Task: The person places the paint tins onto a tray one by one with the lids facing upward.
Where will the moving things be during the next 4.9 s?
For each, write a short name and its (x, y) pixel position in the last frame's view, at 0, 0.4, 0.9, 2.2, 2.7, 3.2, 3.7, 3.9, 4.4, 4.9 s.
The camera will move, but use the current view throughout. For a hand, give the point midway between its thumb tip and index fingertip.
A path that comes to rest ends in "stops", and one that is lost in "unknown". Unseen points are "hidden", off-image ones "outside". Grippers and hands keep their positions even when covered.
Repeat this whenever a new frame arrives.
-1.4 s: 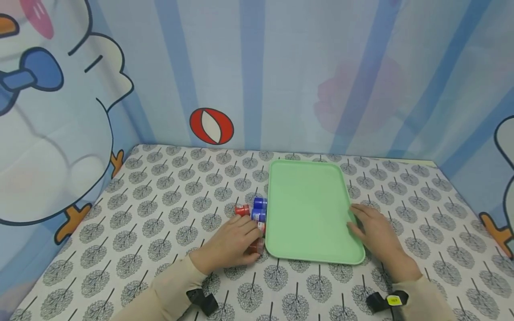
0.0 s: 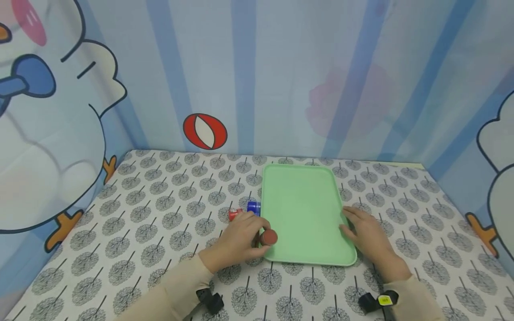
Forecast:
brown paint tin: (268, 238) (277, 237) (287, 240) (291, 243) stops
left hand: (268, 232) (277, 231) (286, 233) (290, 235) (288, 234) (279, 231) (265, 226) (261, 226) (255, 228) (254, 227)

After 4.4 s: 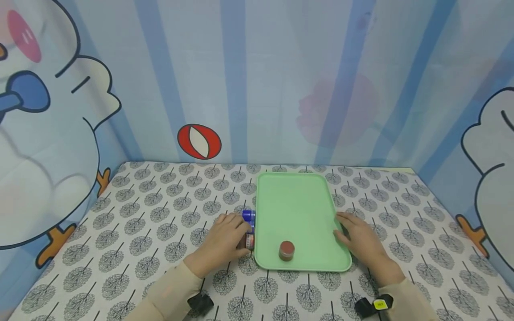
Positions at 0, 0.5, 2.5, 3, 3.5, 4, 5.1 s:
orange paint tin: hidden hidden (229, 251) (231, 250) (235, 246) (243, 238) (271, 230)
left hand: (251, 235) (249, 235) (234, 244) (236, 242) (237, 240) (244, 233) (270, 224)

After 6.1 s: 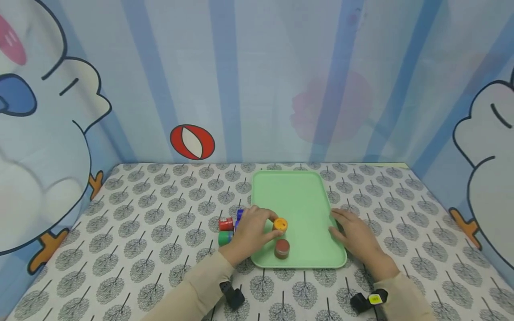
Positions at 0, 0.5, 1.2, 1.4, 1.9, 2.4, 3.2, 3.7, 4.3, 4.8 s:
left hand: (279, 221) (283, 222) (284, 223) (283, 222) (278, 219) (268, 217) (244, 221) (237, 227) (233, 232) (233, 232)

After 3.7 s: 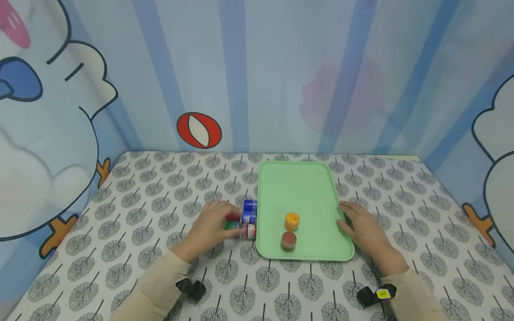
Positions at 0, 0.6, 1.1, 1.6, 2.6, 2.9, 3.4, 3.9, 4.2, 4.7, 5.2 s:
green paint tin: (233, 226) (232, 228) (232, 229) (232, 228) (232, 225) (234, 222) (240, 220) (252, 222) (261, 224) (267, 229) (270, 235)
left hand: (244, 218) (239, 223) (240, 223) (239, 223) (237, 220) (238, 217) (244, 214) (255, 217) (261, 219) (266, 224) (270, 229)

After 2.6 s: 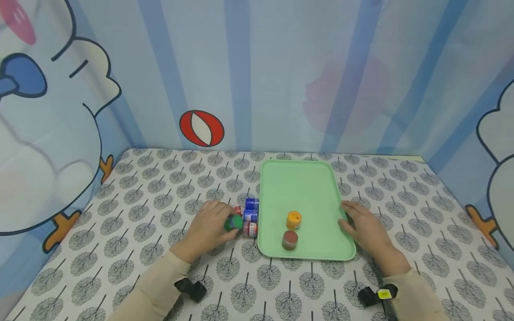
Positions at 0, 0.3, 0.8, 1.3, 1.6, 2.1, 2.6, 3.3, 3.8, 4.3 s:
green paint tin: (234, 223) (236, 220) (242, 218) (253, 220) (262, 222) (268, 227) (272, 233) (272, 238) stops
left hand: (238, 218) (239, 215) (246, 213) (256, 215) (262, 217) (267, 222) (271, 227) (272, 232) (271, 232) (267, 226)

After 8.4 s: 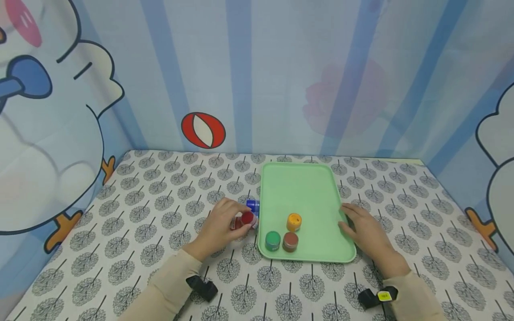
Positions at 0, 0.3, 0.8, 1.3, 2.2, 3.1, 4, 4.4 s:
dark red paint tin: (249, 218) (250, 218) (253, 216) (263, 217) (271, 220) stops
left hand: (251, 213) (251, 213) (255, 211) (264, 210) (272, 212) (274, 213) (261, 209) (249, 209)

